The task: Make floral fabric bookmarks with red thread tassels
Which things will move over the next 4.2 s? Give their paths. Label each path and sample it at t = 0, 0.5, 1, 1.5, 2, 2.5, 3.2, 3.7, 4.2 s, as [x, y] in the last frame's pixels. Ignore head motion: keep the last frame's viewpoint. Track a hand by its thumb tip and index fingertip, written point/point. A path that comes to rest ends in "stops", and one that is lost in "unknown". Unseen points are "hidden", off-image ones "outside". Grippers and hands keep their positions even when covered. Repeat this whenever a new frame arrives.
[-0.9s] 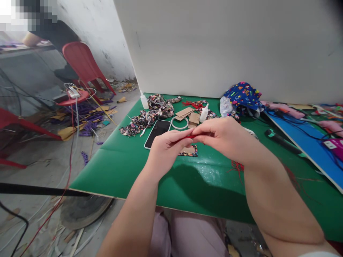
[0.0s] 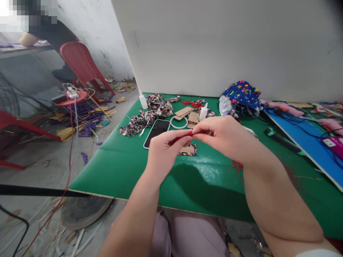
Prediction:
red thread tassel: [190, 133] [191, 132] [191, 133] [191, 134] [191, 138] [189, 137] [183, 142] [178, 138] [177, 143]
left hand: [191, 138]/[192, 131] [188, 135]/[188, 129] [189, 138]/[192, 135] [191, 138]/[192, 132] [190, 139]/[194, 137] [186, 138]/[191, 131] [185, 139]/[191, 135] [181, 133]/[182, 129] [183, 133]/[181, 126]
right hand: [196, 134]/[193, 140] [197, 134]/[195, 135] [189, 140]/[181, 139] [197, 137]/[193, 138] [198, 142]/[189, 142] [193, 135]/[193, 144] [189, 138]/[186, 149] [190, 134]/[192, 142] [182, 145]/[176, 137]

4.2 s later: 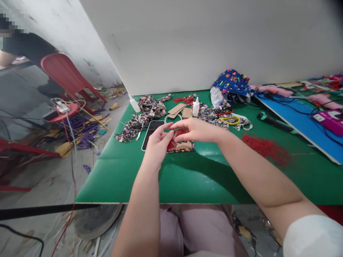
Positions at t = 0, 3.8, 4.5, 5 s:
white tape roll: [173, 120] [181, 117] [191, 120] [186, 124]
right hand: [176, 142]/[170, 136] [189, 111]/[188, 114] [196, 97]/[192, 105] [199, 102]/[186, 102]

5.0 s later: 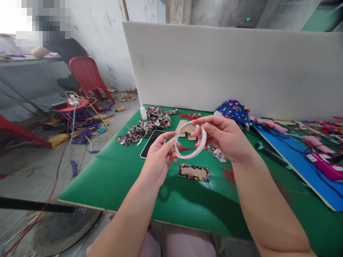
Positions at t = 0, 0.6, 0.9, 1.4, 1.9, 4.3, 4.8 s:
white tape roll: [190, 140] [190, 144] [190, 134] [194, 135] [188, 148] [179, 134] [193, 142]
left hand: [177, 138]/[177, 134] [181, 140]/[181, 136] [178, 144]/[178, 139] [187, 151]/[188, 147] [187, 149]/[187, 145] [167, 135]/[175, 135] [187, 148]/[192, 143]
right hand: [206, 124]/[194, 122] [200, 140]/[191, 128] [204, 133]/[197, 112] [208, 128]/[197, 116] [194, 138]/[188, 133] [223, 142]/[212, 139] [200, 136]/[194, 135]

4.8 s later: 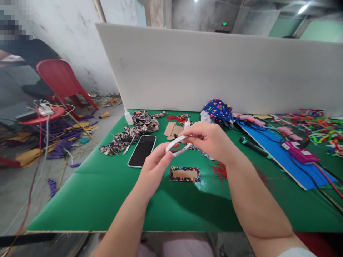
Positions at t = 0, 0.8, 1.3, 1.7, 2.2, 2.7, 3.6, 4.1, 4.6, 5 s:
white tape roll: [178, 146] [172, 145] [170, 147] [170, 147] [171, 147] [172, 147] [165, 145] stops
left hand: [173, 152]/[179, 146] [180, 164]/[188, 158] [181, 164]/[181, 171] [179, 164]/[181, 172] [179, 164]/[182, 173] [180, 164]/[181, 175] [172, 156]/[178, 154] [172, 154]/[175, 155] [172, 154]/[176, 158] [172, 155]/[174, 161]
right hand: [185, 139]/[179, 138] [187, 147]/[178, 125] [187, 151]/[170, 138] [187, 151]/[172, 143] [186, 151]/[170, 142] [187, 152]/[171, 142] [181, 150]/[169, 141] [179, 151]/[165, 142] [179, 149]/[164, 141] [178, 151]/[163, 149]

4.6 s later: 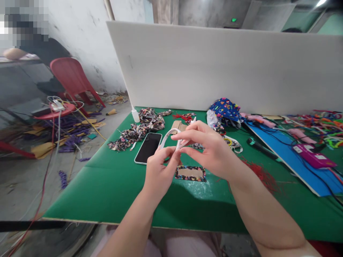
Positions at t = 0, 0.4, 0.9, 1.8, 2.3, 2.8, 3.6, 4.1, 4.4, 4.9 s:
white tape roll: [171, 143] [171, 144] [172, 145] [172, 150] [171, 144] [172, 143] [131, 143] [128, 148] [121, 153] [124, 154]
short strip of white tape: hidden hidden hidden hidden hidden hidden [186, 136] [198, 159] [197, 166] [216, 159]
left hand: [179, 152]/[182, 156] [179, 154]/[181, 160] [177, 154]/[179, 162] [175, 154]/[177, 166] [172, 151]/[177, 158] [170, 151]/[173, 162] [130, 144]/[132, 152] [134, 151]/[133, 156] [149, 152]/[151, 151] [183, 181]/[186, 163]
right hand: [187, 148]/[173, 139] [186, 150]/[172, 147] [183, 153]/[170, 150] [182, 155]/[172, 151] [181, 148]/[173, 138] [184, 139]/[182, 142] [188, 134]/[192, 136] [194, 158]/[201, 161] [195, 164]/[201, 169] [214, 163]/[218, 162]

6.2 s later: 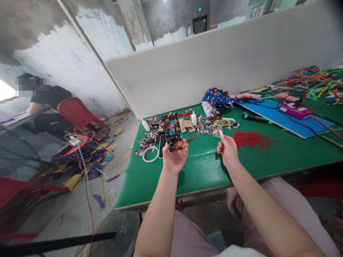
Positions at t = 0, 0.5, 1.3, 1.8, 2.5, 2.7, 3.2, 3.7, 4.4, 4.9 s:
floral fabric-covered cardboard bookmark: [173, 133] [172, 134] [175, 139] [175, 139] [171, 140] [170, 139] [196, 144] [203, 153] stops
short strip of white tape: [221, 133] [220, 136] [220, 135] [219, 135] [218, 136] [218, 136] [218, 134] [202, 141] [198, 146] [200, 148]
left hand: [168, 141]/[180, 139] [166, 143]/[180, 139] [170, 147]/[184, 143] [170, 149]/[183, 144] [167, 149]/[180, 145] [168, 149]/[180, 144] [194, 154]/[192, 144] [197, 149]/[196, 144] [194, 148]/[194, 150] [196, 150]/[196, 151]
right hand: [221, 136]/[224, 137] [219, 138]/[222, 138] [219, 138]/[222, 138] [219, 139]/[221, 139] [217, 140]/[220, 138] [217, 140]/[221, 139] [221, 138]/[221, 137] [204, 141]/[205, 142] [205, 143]/[202, 140] [203, 146]/[203, 148]

